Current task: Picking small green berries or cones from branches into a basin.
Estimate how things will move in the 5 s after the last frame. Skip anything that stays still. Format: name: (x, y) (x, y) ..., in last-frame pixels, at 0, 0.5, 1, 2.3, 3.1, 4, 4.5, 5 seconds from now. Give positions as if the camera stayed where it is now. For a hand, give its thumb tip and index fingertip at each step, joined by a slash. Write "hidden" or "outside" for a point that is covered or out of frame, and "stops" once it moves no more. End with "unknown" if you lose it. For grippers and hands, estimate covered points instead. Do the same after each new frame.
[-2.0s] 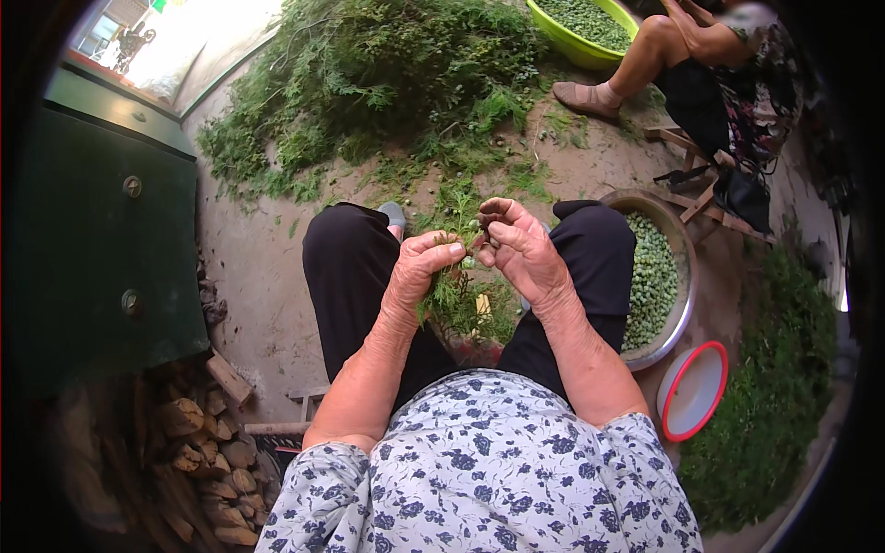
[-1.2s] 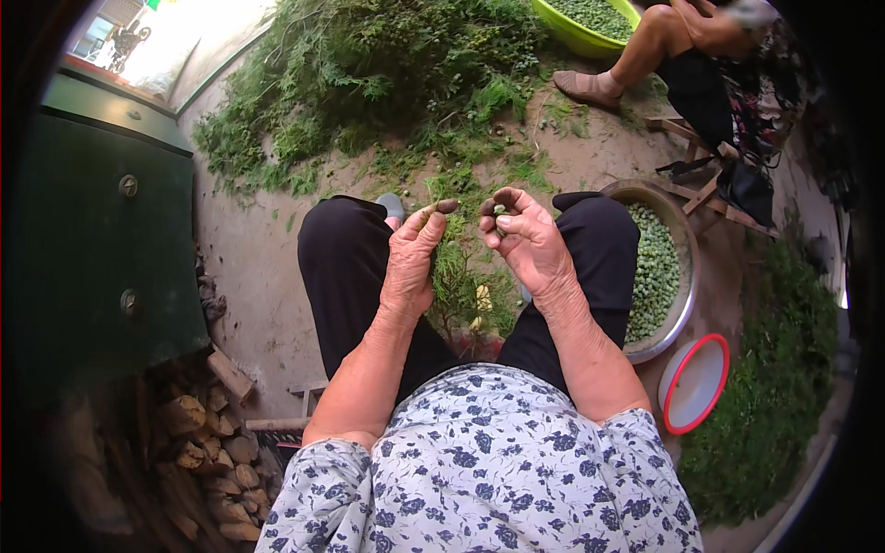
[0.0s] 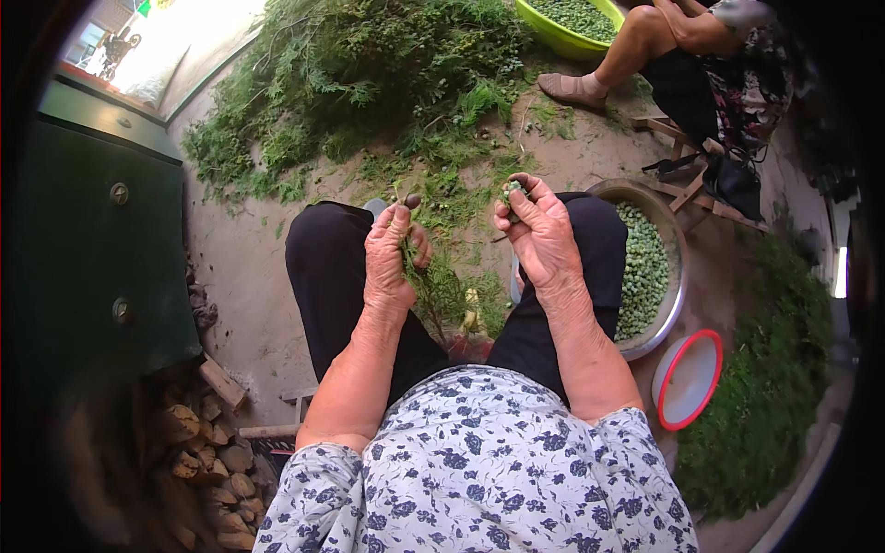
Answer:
thin green cypress sprig: (422, 276) (444, 272) (438, 276) (335, 256) (447, 246) (450, 264) (420, 226) (403, 217)
handful of small green berries: (513, 189) (472, 221) (473, 215) hidden hidden hidden hidden hidden
left hand: (404, 206)/(416, 201) (454, 228)/(456, 220) (433, 218)/(440, 228) (249, 199)/(267, 229) (433, 217)/(432, 205) (446, 240)/(445, 237) (380, 201)/(379, 199) (362, 197)/(365, 195)
right hand: (518, 191)/(515, 180) (467, 229)/(465, 215) (478, 215)/(476, 202) (539, 218)/(530, 218) (450, 234)/(460, 245) (453, 231)/(451, 222) (595, 168)/(601, 153) (622, 177)/(627, 160)

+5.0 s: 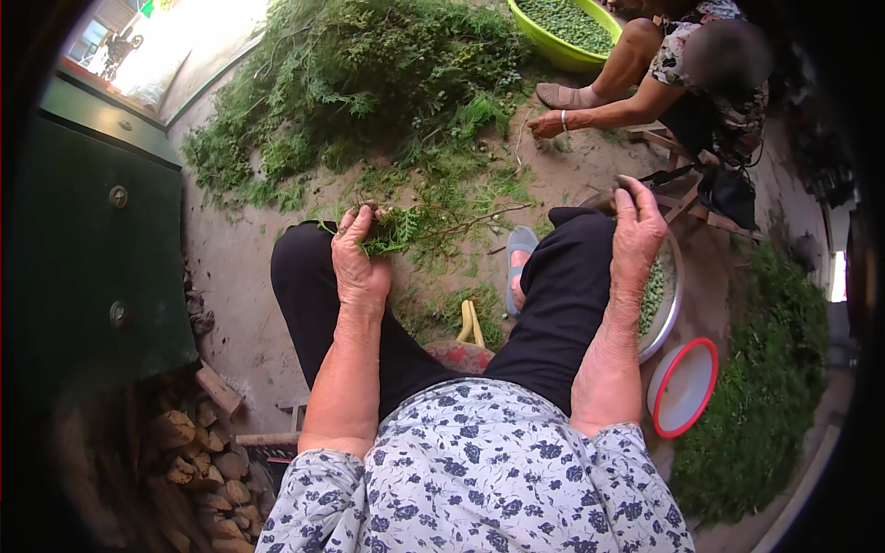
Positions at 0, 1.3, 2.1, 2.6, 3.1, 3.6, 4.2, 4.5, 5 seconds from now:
thin green cypress sprig: (404, 229) (427, 142) (243, 544) (248, 181) (277, 195) (336, 171) (387, 119) (253, 170) hidden
left hand: (365, 209)/(367, 207) (278, 167)/(286, 161) (446, 237)/(441, 229) (456, 258)/(450, 248) (450, 248)/(452, 230) (390, 189)/(410, 181) (394, 181)/(407, 184) (439, 195)/(442, 196) (428, 206)/(430, 204)
right hand: (620, 193)/(625, 176) (520, 208)/(518, 223) (249, 338)/(228, 317) (176, 305)/(184, 315) (339, 233)/(323, 238) (461, 180)/(448, 187) (448, 165)/(444, 176) (157, 434)/(127, 408) (153, 498)/(127, 487)

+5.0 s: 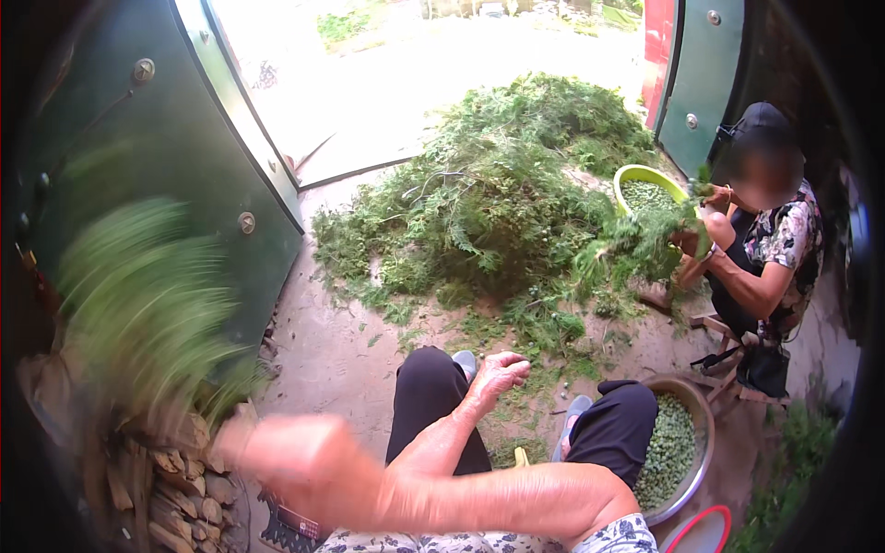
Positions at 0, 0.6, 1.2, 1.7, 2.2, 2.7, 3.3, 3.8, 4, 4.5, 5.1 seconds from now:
thin green cypress sprig: (152, 311) (177, 452) (501, 434) (509, 326) (528, 334) (516, 383) (498, 438) (547, 129) hidden hidden hidden
left hand: (528, 362)/(528, 360) (532, 363)/(532, 363) (511, 354)/(512, 351) (500, 346)/(501, 341) (499, 345)/(500, 342) (498, 346)/(498, 342) (459, 264)/(463, 261) (437, 279)/(440, 277) (433, 281)/(437, 279) (435, 277)/(439, 276) (438, 257)/(445, 258)
right hand: (255, 472)/(234, 451) (340, 487)/(309, 474) (546, 427)/(548, 426) (543, 405)/(542, 402) (559, 400)/(559, 401) (547, 422)/(545, 421) (539, 439)/(539, 438) (594, 217)/(599, 213) (560, 249)/(559, 238) (528, 394)/(526, 392) (518, 430)/(519, 429)

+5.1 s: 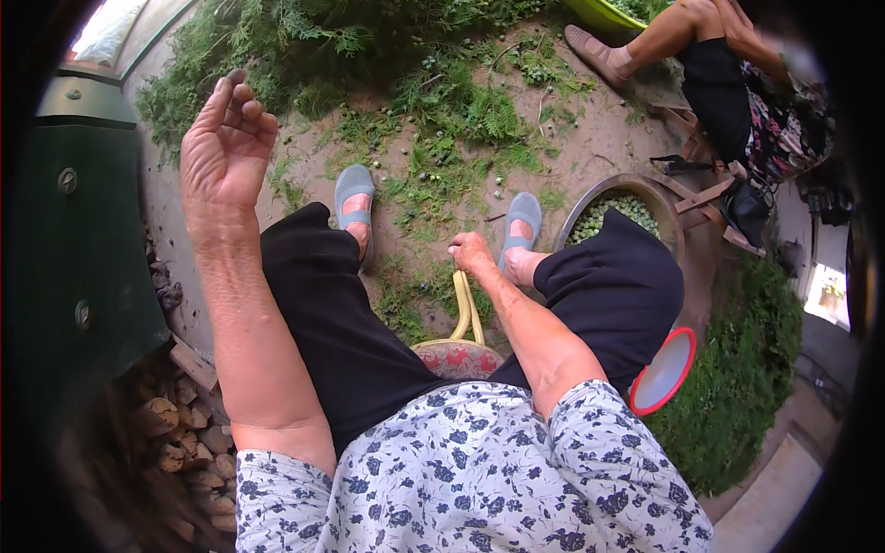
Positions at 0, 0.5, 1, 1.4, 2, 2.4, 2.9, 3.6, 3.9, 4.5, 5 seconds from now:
cypress branch with pale berry clusters: (487, 104) (487, 104) (487, 104) (487, 104) (487, 104) (487, 104) (487, 104) (487, 104) (461, 110) (445, 72) (408, 167)
left hand: (220, 87)/(236, 78) (248, 68)/(277, 53) (236, 77)/(258, 62) (249, 71)/(269, 58) (264, 66)/(290, 52) (241, 76)/(261, 56) (290, 39)/(283, 44) (264, 68)/(279, 51) (285, 57)/(297, 58) (385, 101)/(401, 112) (316, 129)/(364, 121)
right hand: (449, 250)/(450, 246) (500, 207)/(502, 203) (499, 194)/(509, 192) (501, 182)/(509, 180) (549, 172)/(556, 173) (553, 129)/(558, 129) (581, 132)/(583, 131) (507, 107)/(511, 106) (477, 103)/(484, 100) (472, 73)/(478, 59) (504, 231)/(501, 176)

